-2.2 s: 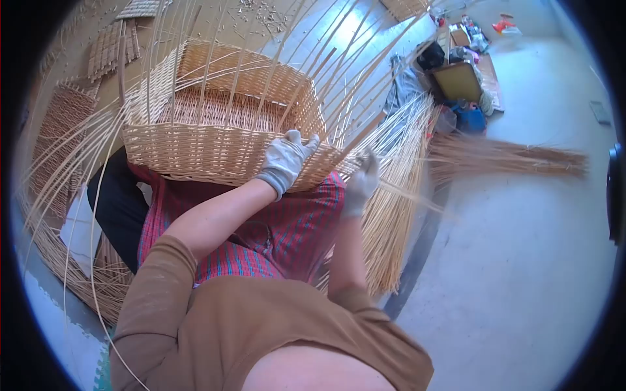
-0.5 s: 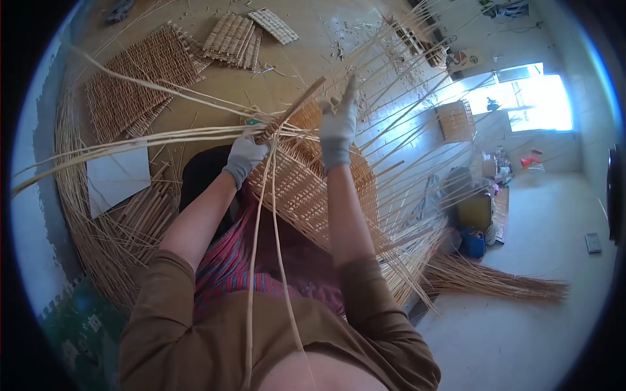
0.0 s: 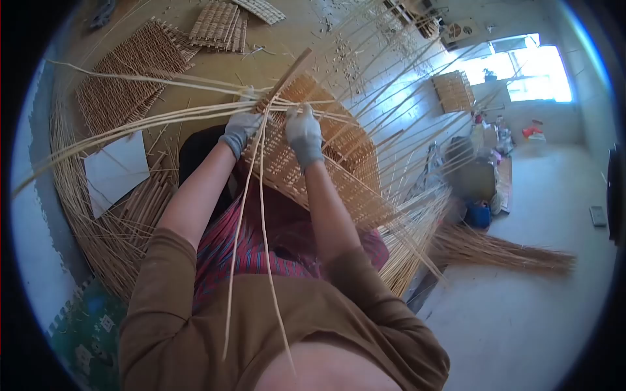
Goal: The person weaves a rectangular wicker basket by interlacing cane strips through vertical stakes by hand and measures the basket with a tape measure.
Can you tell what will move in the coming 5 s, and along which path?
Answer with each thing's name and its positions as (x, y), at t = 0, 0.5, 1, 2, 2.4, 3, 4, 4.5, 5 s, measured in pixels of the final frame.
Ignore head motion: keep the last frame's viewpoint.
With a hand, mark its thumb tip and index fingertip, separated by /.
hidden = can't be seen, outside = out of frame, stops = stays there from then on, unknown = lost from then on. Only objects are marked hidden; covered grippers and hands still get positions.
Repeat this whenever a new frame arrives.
rectangular wicker basket: (315, 154) (329, 151) (339, 153) (349, 168) (347, 160) (341, 162) (344, 166) (351, 164) (342, 156)
left hand: (266, 120)/(262, 109) (298, 137)/(298, 127) (326, 147)/(338, 137) (384, 211)/(401, 205) (337, 198)/(342, 185) (259, 130)/(264, 112) (260, 135)/(252, 106) (297, 133)/(298, 121) (301, 126)/(297, 120)
right hand: (294, 110)/(303, 108) (304, 178)/(315, 168) (368, 172)/(389, 165) (427, 208)/(436, 203) (351, 160)/(351, 146) (308, 85)/(304, 102) (329, 110)/(327, 106) (343, 162)/(340, 158) (354, 155)/(364, 147)

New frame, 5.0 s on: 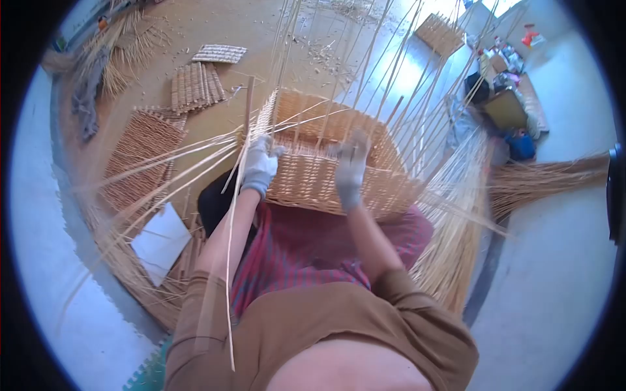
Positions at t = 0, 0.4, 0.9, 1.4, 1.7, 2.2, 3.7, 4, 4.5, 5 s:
rectangular wicker basket: (328, 154) (322, 155) (328, 155) (334, 159) (311, 162) (285, 168) (315, 154) (320, 154) (339, 155) (352, 160)
left hand: (277, 145)/(271, 142) (313, 173)/(329, 155) (375, 182)/(392, 166) (382, 187)/(393, 176) (239, 159)/(236, 159) (228, 157)/(231, 135) (296, 149)/(289, 144) (303, 145)/(294, 149) (332, 171)/(354, 157) (376, 178)/(395, 165)
right hand: (338, 148)/(345, 135) (376, 158)/(388, 141) (423, 178)/(428, 171) (433, 210)/(436, 200) (311, 212)/(300, 205) (223, 215)/(218, 205) (319, 166)/(324, 154) (330, 108)/(348, 84) (401, 154)/(409, 146) (433, 178)/(441, 173)

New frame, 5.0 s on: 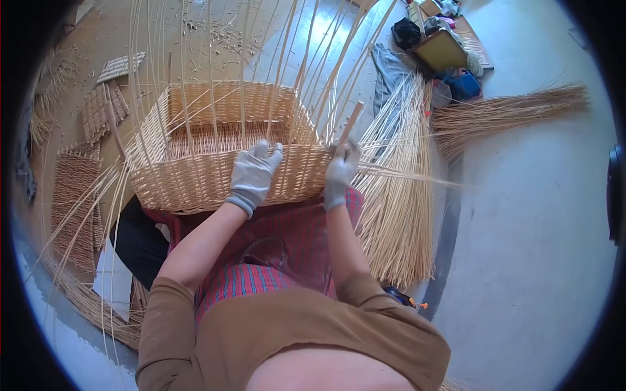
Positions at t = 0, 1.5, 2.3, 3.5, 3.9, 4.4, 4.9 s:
rectangular wicker basket: (230, 149) (210, 152) (202, 155) (208, 151) (215, 142) (216, 144) (223, 147)
left hand: (263, 161)/(283, 139) (127, 188)/(124, 171) (141, 190)/(132, 177) (238, 169)/(250, 146) (240, 168)/(258, 145) (240, 164)/(259, 145) (283, 164)/(297, 139)
right hand: (338, 142)/(348, 133) (140, 121)/(170, 112) (203, 150)/(196, 154) (272, 130)/(276, 105) (281, 152)/(295, 124) (281, 123)/(298, 95) (331, 136)/(333, 127)

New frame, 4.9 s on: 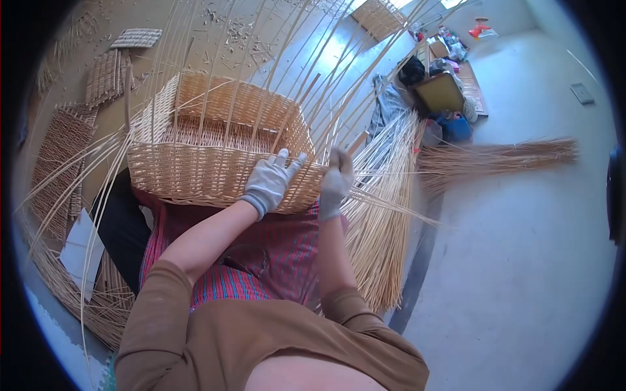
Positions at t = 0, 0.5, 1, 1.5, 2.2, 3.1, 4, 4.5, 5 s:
rectangular wicker basket: (227, 143) (220, 142) (167, 157) (156, 153) (184, 145) (198, 136) (225, 141) (214, 143) (191, 147)
left hand: (281, 171)/(300, 151) (279, 176)/(292, 162) (113, 149)/(108, 146) (112, 152)/(115, 126) (137, 141)/(133, 121) (178, 138)/(174, 119) (265, 172)/(287, 149) (126, 146)/(112, 144) (129, 177)/(128, 171)
right hand: (332, 154)/(335, 146) (368, 214)/(384, 203) (115, 222)/(105, 206) (98, 210)/(93, 197) (166, 125)/(175, 96) (208, 112)/(220, 90) (312, 122)/(321, 106) (211, 196)/(206, 190) (169, 154)/(165, 148)

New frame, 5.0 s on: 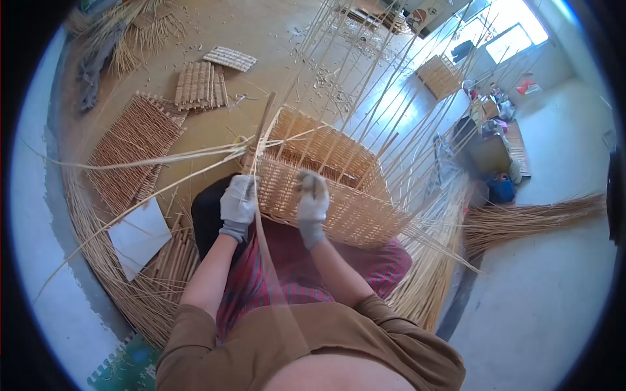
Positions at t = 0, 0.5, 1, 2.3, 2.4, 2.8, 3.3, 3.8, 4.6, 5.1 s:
rectangular wicker basket: (325, 178) (316, 177) (319, 180) (316, 179) (314, 178) (314, 176) (318, 178) (325, 179) (342, 182) (339, 185)
left hand: (255, 186)/(255, 181) (278, 181)/(283, 157) (310, 195)/(326, 174) (236, 170)/(239, 157) (244, 163)/(248, 138) (265, 155)/(262, 144) (260, 156)/(246, 139) (293, 190)/(308, 167) (351, 180)/(352, 156) (345, 193)/(343, 176)
right hand: (306, 178)/(302, 173) (333, 132)/(354, 117) (359, 151)/(363, 138) (224, 202)/(220, 191) (240, 208)/(236, 197) (286, 116)/(292, 95) (286, 159)/(288, 148) (319, 195)/(326, 183) (380, 165)/(389, 142) (367, 173)/(355, 182)

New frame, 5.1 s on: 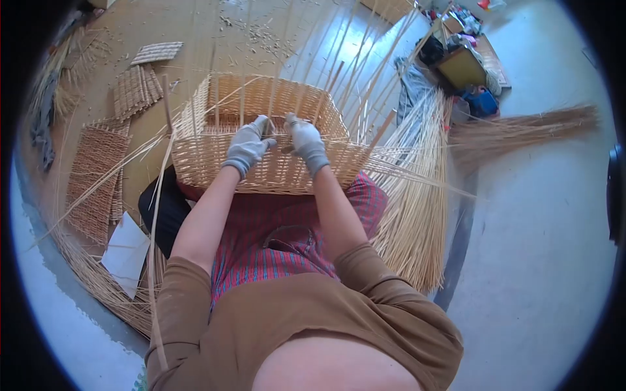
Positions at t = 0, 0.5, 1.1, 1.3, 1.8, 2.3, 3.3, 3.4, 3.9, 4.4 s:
rectangular wicker basket: (266, 135) (237, 136) (251, 133) (252, 133) (256, 134) (256, 132) (250, 132) (247, 131) (243, 134) (221, 133)
left hand: (274, 141)/(267, 124) (166, 156)/(157, 146) (170, 156)/(167, 137) (171, 154)/(166, 136) (175, 159)/(168, 141) (177, 157)/(181, 144) (240, 152)/(251, 124) (235, 152)/(252, 125) (157, 146)/(153, 145) (157, 145)/(159, 128)
right hand: (292, 112)/(287, 126) (239, 144)/(244, 128) (183, 96)/(180, 95) (187, 78)/(197, 67) (173, 103)/(173, 112) (257, 127)/(247, 127) (272, 86)/(274, 64) (307, 124)/(309, 102) (217, 176)/(207, 161) (157, 187)/(149, 177)

